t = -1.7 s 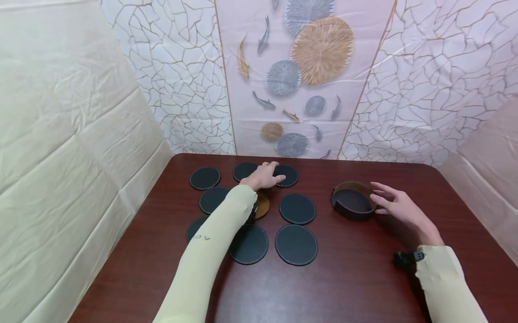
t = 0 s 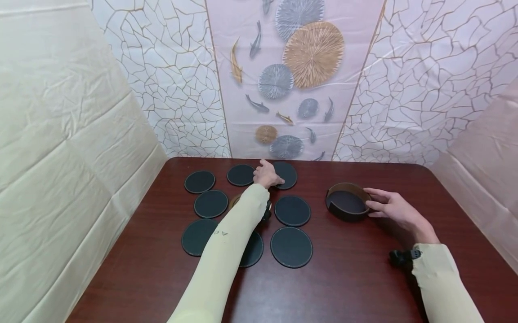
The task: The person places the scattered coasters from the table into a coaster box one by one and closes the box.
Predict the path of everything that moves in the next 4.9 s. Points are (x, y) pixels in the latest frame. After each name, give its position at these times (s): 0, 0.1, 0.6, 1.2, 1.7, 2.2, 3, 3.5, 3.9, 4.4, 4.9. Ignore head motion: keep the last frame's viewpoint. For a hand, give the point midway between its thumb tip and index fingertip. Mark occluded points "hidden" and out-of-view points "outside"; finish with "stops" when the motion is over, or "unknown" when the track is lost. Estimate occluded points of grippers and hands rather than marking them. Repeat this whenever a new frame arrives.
black round coaster: (282, 175) (283, 175) (286, 175) (297, 171) (306, 178) (317, 185) (341, 194) (347, 197) (349, 202) stops
left hand: (279, 173) (279, 170) (281, 164) (290, 163) (297, 171) (308, 178) (331, 186) (339, 191) (342, 192) (341, 193) (325, 193)

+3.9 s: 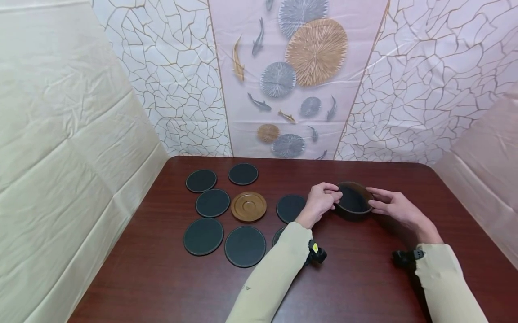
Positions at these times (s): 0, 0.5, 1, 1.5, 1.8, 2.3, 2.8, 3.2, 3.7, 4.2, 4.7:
black round coaster: (292, 208) (292, 208) (292, 208) (292, 208) (292, 208) (294, 212) (294, 211) (296, 207) (297, 208) (298, 207) (301, 201)
left hand: (345, 191) (344, 192) (327, 192) (307, 193) (299, 193) (297, 201) (296, 202) (296, 197) (296, 198) (297, 192) (301, 185)

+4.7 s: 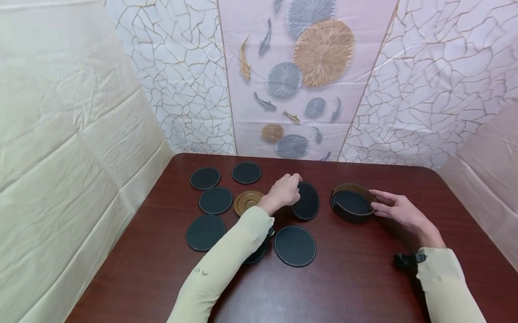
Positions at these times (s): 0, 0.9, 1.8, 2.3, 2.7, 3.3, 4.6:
black round coaster: (304, 201) (320, 187) (336, 189) (344, 192) (353, 198) (353, 202) (353, 202)
left hand: (305, 185) (313, 173) (326, 179) (335, 184) (344, 189) (341, 190) (327, 217)

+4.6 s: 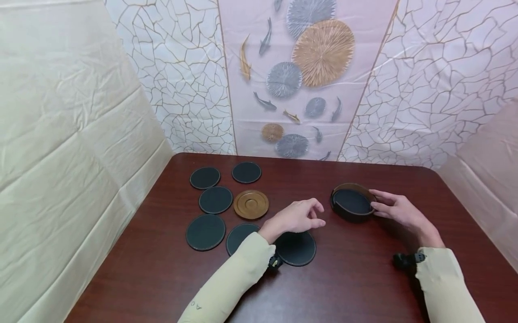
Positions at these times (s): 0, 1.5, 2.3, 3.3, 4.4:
black round coaster: (295, 247) (295, 246) (296, 243) (304, 244) (327, 212)
left hand: (327, 217) (298, 233) (296, 230) (309, 223) (322, 198)

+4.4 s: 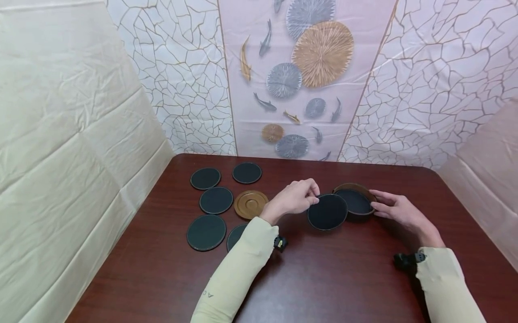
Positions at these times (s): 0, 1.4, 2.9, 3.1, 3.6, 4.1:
black round coaster: (327, 212) (347, 192) (353, 202) stops
left hand: (322, 197) (336, 188) (338, 194) (337, 200) (330, 216) (306, 222)

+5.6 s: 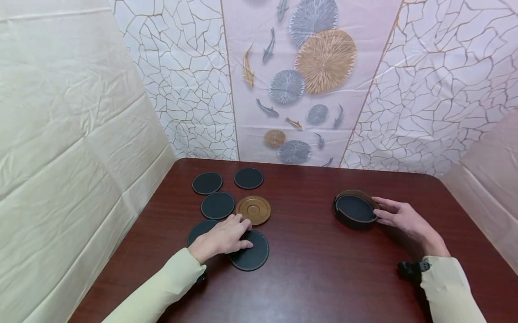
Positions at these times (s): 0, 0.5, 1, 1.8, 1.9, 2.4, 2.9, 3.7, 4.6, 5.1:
black round coaster: (248, 250) (249, 253) (252, 257) (266, 250) (268, 249) (276, 237) (292, 220) (313, 202) (337, 196) (346, 199)
left hand: (256, 238) (256, 242) (258, 244) (271, 226) (272, 225) (280, 214) (288, 200) (305, 185) (326, 185) (337, 188)

